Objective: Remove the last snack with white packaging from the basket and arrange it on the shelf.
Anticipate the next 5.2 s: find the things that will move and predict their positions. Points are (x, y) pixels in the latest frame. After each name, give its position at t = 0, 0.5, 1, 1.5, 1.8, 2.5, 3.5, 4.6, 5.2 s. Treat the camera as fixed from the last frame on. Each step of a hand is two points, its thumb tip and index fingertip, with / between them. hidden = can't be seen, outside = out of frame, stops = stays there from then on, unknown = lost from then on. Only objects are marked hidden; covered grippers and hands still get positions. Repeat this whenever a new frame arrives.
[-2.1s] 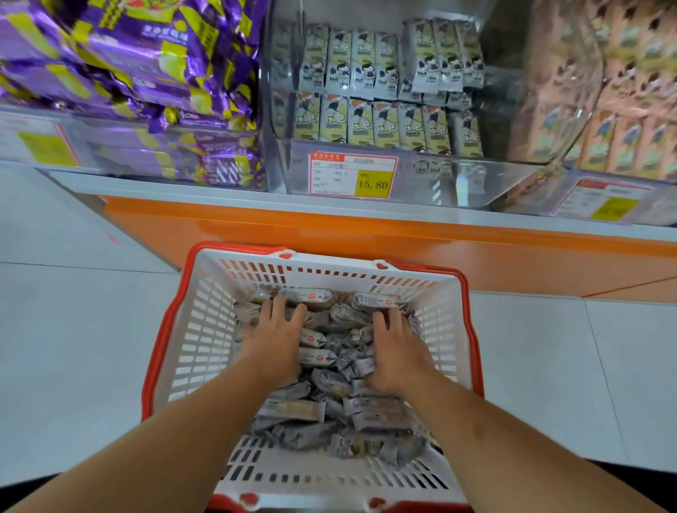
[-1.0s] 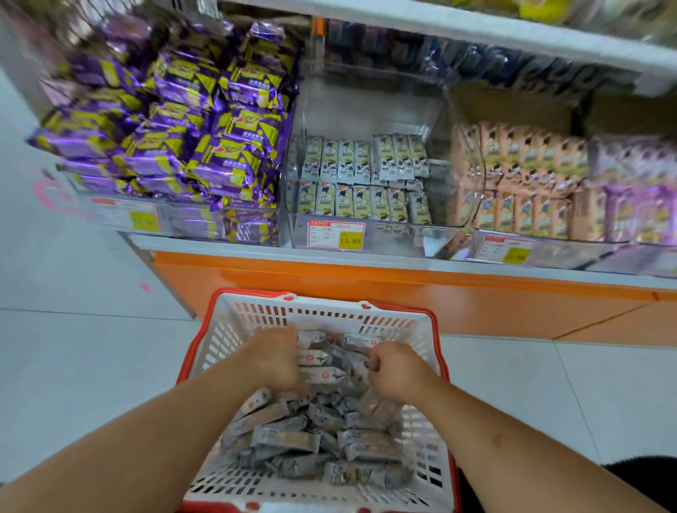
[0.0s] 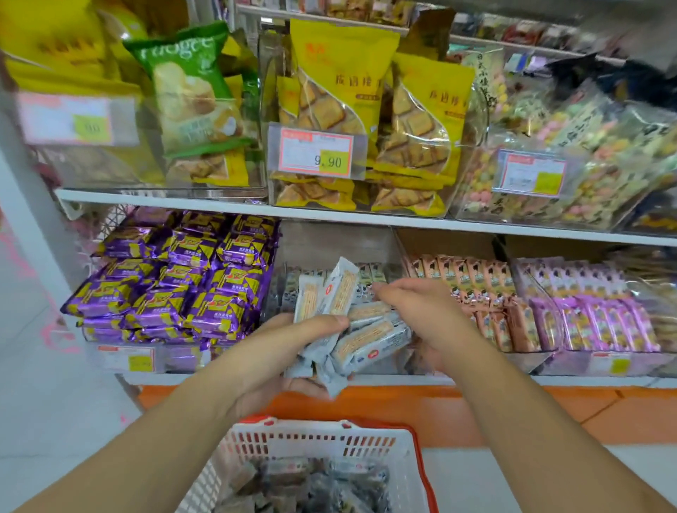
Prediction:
bunch of white snack packets: (341, 326) (337, 298) (324, 284) hidden hidden hidden hidden hidden hidden
white snack packet: hidden hidden (361, 285) (348, 289) (343, 294) (325, 269) (331, 262) stops
white snack packet: hidden hidden hidden hidden hidden hidden (345, 289) (318, 271) (313, 280)
left hand: (353, 329)/(349, 329) (339, 311)/(308, 280) (346, 305)/(334, 280) (338, 302)/(331, 286) (331, 299)/(319, 277) (323, 319)/(321, 300) (336, 313)/(332, 286) (326, 298)/(333, 289) (327, 317)/(313, 331)
right hand: (373, 285)/(373, 298) (361, 281)/(366, 299) (366, 284)/(366, 261) (360, 292)/(361, 255) (358, 306)/(344, 273) (332, 283)/(329, 268) (339, 290)/(346, 283) (324, 308)/(321, 272) (319, 280)/(318, 263)

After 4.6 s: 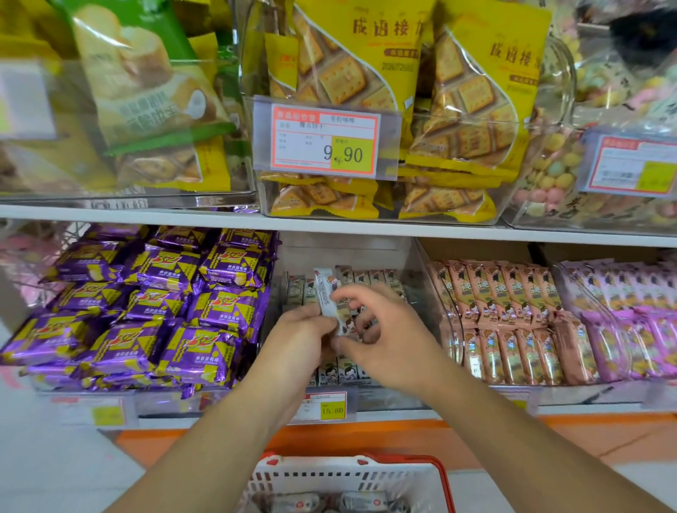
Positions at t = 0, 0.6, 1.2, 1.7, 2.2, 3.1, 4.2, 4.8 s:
white snack packet: (329, 299) (326, 301) (331, 284) stops
white snack packet: hidden hidden (327, 302) (330, 318) (329, 297) (310, 287) stops
white snack packet: hidden hidden hidden hidden hidden hidden (319, 325) (352, 318)
left hand: (338, 325)/(345, 310) (339, 346)/(321, 359) (338, 336)/(344, 335) (356, 308)/(339, 307) (326, 325)/(323, 304) (303, 329)/(303, 314) (313, 352)/(315, 320) (340, 334)/(336, 331)
right hand: (336, 338)/(331, 293) (327, 296)/(324, 274) (351, 330)/(332, 326) (338, 355)/(327, 315) (339, 334)/(332, 286) (302, 300)/(295, 270) (323, 331)/(323, 331) (366, 325)/(361, 263)

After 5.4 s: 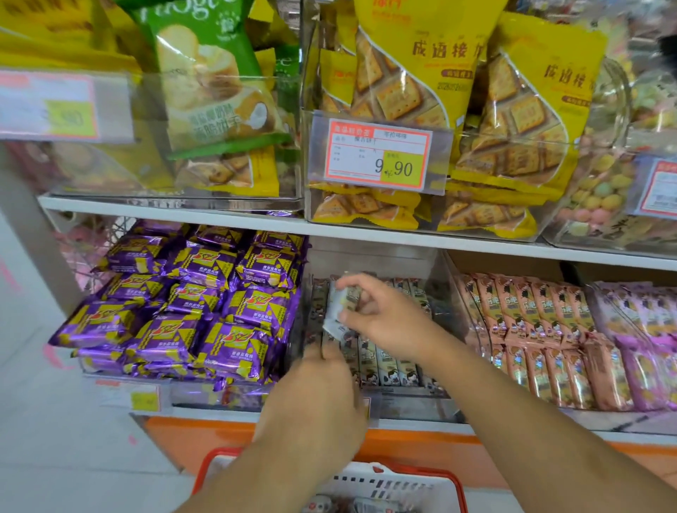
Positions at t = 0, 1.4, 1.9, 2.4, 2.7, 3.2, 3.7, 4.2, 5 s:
white snack packet: (340, 309) (318, 295) stops
bunch of white snack packets: hidden hidden hidden hidden outside outside (396, 396) (373, 327) (377, 339)
left hand: (362, 372)/(344, 350) outside outside outside outside outside (409, 377)/(393, 377) (407, 344)/(386, 320) (369, 349)/(357, 314)
right hand: (342, 308)/(333, 287) outside outside outside outside outside (409, 353)/(411, 340) (400, 327)/(392, 327) (406, 306)/(399, 313)

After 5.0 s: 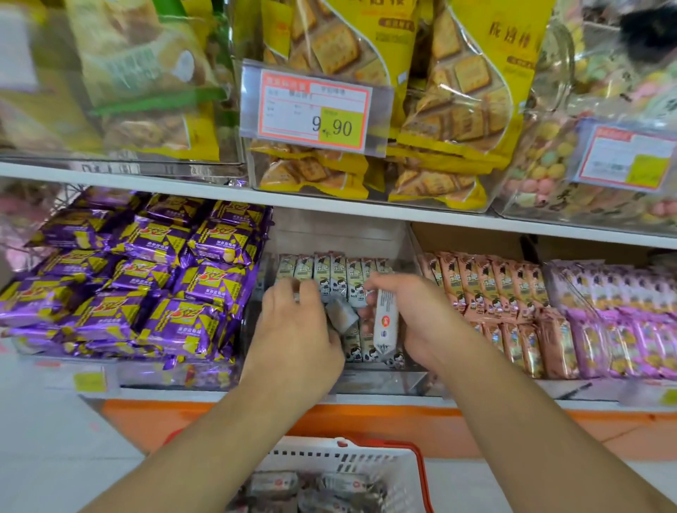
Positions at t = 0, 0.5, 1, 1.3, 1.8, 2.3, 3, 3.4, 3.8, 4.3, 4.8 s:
white snack packet: (386, 320) (383, 305) (349, 292) (352, 290) (361, 293) (374, 315) hidden hidden hidden hidden hidden
white snack packet: hidden hidden hidden hidden hidden hidden (351, 320) (363, 300) (360, 296) (348, 313) (365, 329)
left hand: (327, 324)/(316, 291) (368, 328)/(371, 320) (346, 311)/(350, 306) (345, 311)/(351, 300) (342, 285)/(322, 280) (334, 321)/(345, 316) (332, 342)/(328, 341) (339, 311)/(341, 297) (346, 318)/(356, 286) (346, 312)/(343, 300) (351, 344)/(354, 319)
right hand: (367, 282)/(360, 289) (394, 268)/(358, 268) (391, 258)/(366, 269) (392, 303)/(376, 239) (365, 306)/(359, 256) (366, 342)/(380, 341) (351, 346)/(343, 332) (368, 309)/(365, 301) (352, 307)/(357, 302) (373, 309)/(341, 284) (356, 339)/(348, 314)

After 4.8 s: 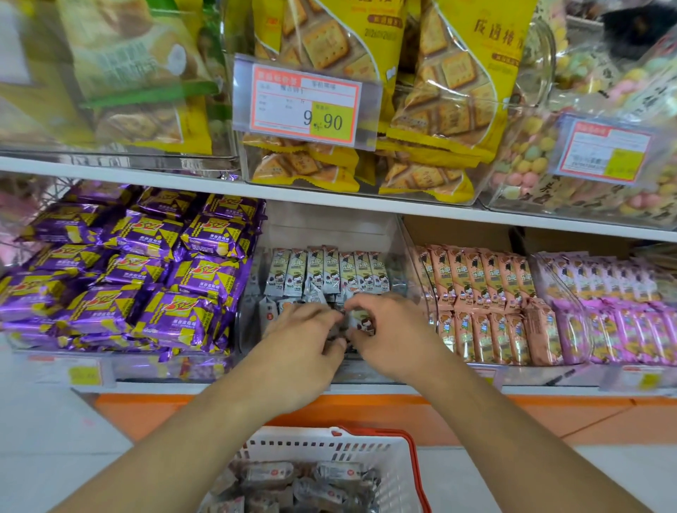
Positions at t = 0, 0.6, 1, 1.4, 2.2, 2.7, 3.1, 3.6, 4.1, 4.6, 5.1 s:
white snack packet: (358, 320) hidden hidden hidden hidden hidden hidden hidden (369, 308) stops
white snack packet: hidden (316, 311) (324, 314) (323, 313) (334, 296) (339, 308) (353, 323) (353, 319) hidden hidden hidden
white snack packet: hidden hidden hidden hidden hidden hidden hidden hidden (312, 316) (320, 305) (336, 320)
left hand: (344, 335)/(346, 310) (333, 339)/(329, 331) (314, 337)/(322, 326) (320, 338)/(331, 333) (330, 295)/(340, 282) (322, 298)/(327, 307) (334, 324)/(341, 326) (329, 327)/(332, 315) (302, 347)/(300, 322) (306, 325)/(309, 292) (318, 338)/(330, 322)
right hand: (348, 330)/(341, 306) (350, 336)/(341, 311) (326, 336)/(329, 327) (331, 334)/(343, 331) (377, 310)/(327, 258) (334, 319)/(340, 305) (376, 337)/(369, 332) (367, 349)/(352, 323) (318, 346)/(298, 337) (318, 334)/(320, 298) (368, 336)/(347, 315)

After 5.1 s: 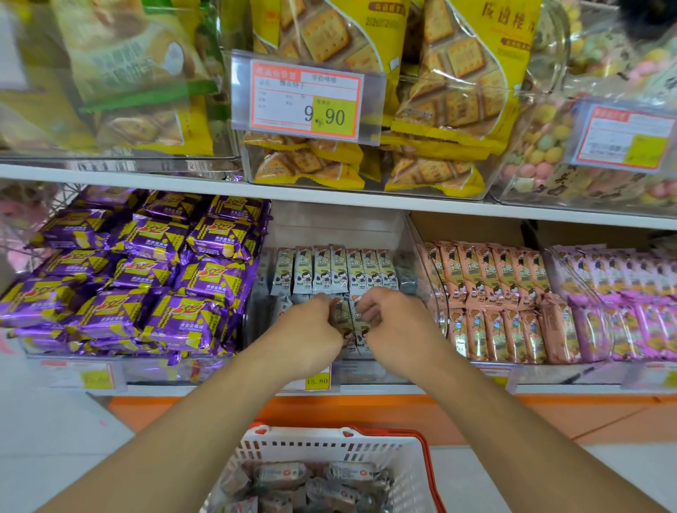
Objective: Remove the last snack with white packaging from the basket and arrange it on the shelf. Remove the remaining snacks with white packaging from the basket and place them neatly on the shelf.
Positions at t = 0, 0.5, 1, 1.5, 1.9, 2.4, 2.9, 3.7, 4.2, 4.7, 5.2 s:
left hand: (326, 339)/(338, 322) (325, 333)/(300, 328) (342, 323)/(318, 287) (324, 302)/(316, 291) (309, 323)/(310, 316) (317, 322)/(309, 329) (320, 328)/(319, 309) outside outside outside outside
right hand: (377, 335)/(355, 314) (377, 336)/(352, 323) (351, 317)/(338, 299) (331, 322)/(327, 285) (356, 331)/(326, 293) (359, 348)/(361, 325) (359, 337)/(369, 316) outside outside outside outside

